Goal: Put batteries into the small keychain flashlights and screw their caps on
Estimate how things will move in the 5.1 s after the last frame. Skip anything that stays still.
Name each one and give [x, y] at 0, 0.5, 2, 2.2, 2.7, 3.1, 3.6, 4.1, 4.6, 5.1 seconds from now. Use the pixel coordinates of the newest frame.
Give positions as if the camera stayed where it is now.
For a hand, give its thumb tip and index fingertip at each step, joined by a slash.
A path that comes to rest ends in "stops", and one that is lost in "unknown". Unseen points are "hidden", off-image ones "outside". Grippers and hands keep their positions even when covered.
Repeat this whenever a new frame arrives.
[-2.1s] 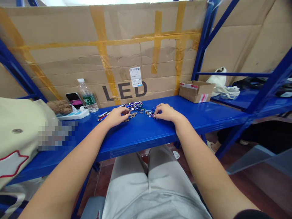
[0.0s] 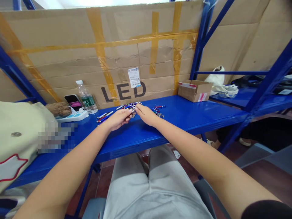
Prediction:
left hand: [135, 110]/[134, 116] [136, 112]/[137, 111] [134, 110]/[135, 109] [133, 109]/[134, 110] [135, 112]/[131, 116] [135, 112]/[133, 117] [137, 115]/[135, 120] [136, 113]/[137, 115] [136, 113]/[138, 110] [136, 114]/[138, 109]
right hand: [135, 108]/[137, 112] [137, 108]/[140, 113] [155, 110]/[158, 109] [151, 106]/[154, 109] [135, 114]/[137, 112] [138, 113]/[140, 113] [138, 113]/[140, 114] [138, 113]/[140, 118] [138, 110]/[140, 116] [138, 111]/[141, 114]

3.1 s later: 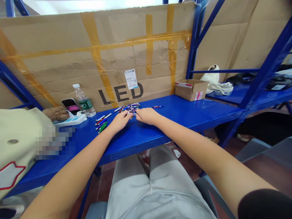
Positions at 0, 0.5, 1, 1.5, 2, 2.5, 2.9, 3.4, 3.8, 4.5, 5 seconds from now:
left hand: [133, 114]/[131, 118] [135, 116]/[133, 122] [134, 115]/[135, 116] [134, 115]/[136, 111] [134, 115]/[136, 111] [135, 117]/[135, 110] [134, 116]/[136, 112] [126, 106]/[126, 102] [112, 117]/[111, 117] [120, 114]/[118, 116] [124, 117]/[121, 116]
right hand: [136, 115]/[138, 114] [136, 115]/[138, 116] [136, 115]/[138, 120] [136, 111]/[138, 117] [136, 112]/[139, 116] [136, 115]/[138, 115] [136, 117]/[137, 117] [143, 110]/[142, 111] [145, 113]/[145, 114] [134, 120]/[129, 118] [134, 121]/[129, 123]

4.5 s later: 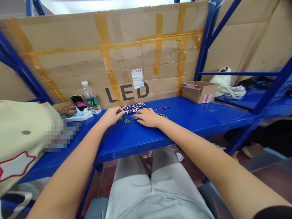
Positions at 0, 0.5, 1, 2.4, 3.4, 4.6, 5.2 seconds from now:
green keychain flashlight: [123, 111] [127, 114] [132, 116] [116, 105] [128, 114] stops
left hand: [125, 112]/[123, 115] [129, 116]/[126, 114] [133, 119]/[132, 117] [118, 107]/[117, 105] [128, 116]/[129, 114] [126, 113]/[125, 112] [127, 114]/[126, 113]
right hand: [139, 120]/[134, 117] [138, 120]/[133, 122] [139, 116]/[136, 116] [120, 129]/[120, 127] [132, 114]/[128, 113] [130, 112]/[128, 108] [129, 111]/[126, 110]

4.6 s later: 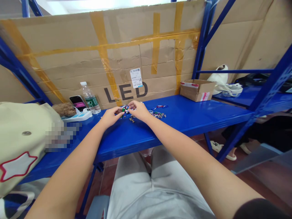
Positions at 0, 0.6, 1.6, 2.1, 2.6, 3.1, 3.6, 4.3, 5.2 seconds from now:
right hand: [129, 111]/[127, 107] [128, 110]/[125, 109] [127, 111]/[125, 109] [128, 110]/[127, 111] stops

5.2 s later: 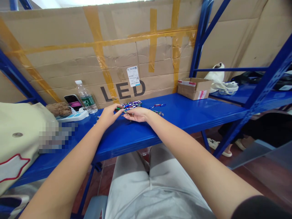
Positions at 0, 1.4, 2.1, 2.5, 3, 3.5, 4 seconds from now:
left hand: [123, 109]/[123, 109] [126, 112]/[125, 112] stops
right hand: [126, 112]/[123, 111] [124, 109]/[122, 109] [131, 106]/[128, 104] [131, 107]/[127, 104] [130, 106]/[128, 104] [132, 106]/[131, 107] [125, 107]/[123, 110]

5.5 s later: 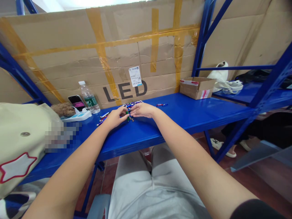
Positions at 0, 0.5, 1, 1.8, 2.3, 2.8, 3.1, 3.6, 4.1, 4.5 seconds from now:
left hand: [129, 115]/[128, 113] [130, 115]/[126, 112] [129, 115]/[125, 109] [129, 115]/[125, 109] [127, 113]/[124, 108] [128, 113]/[124, 110] [129, 114]/[127, 110] [134, 115]/[130, 105] stops
right hand: [133, 114]/[130, 110] [130, 108]/[129, 104] [127, 111]/[124, 109] [131, 110]/[126, 111] [145, 98]/[142, 97] [152, 113]/[150, 113] [144, 108]/[143, 108] [132, 110]/[130, 109] [134, 107]/[132, 109] [135, 111]/[131, 110]

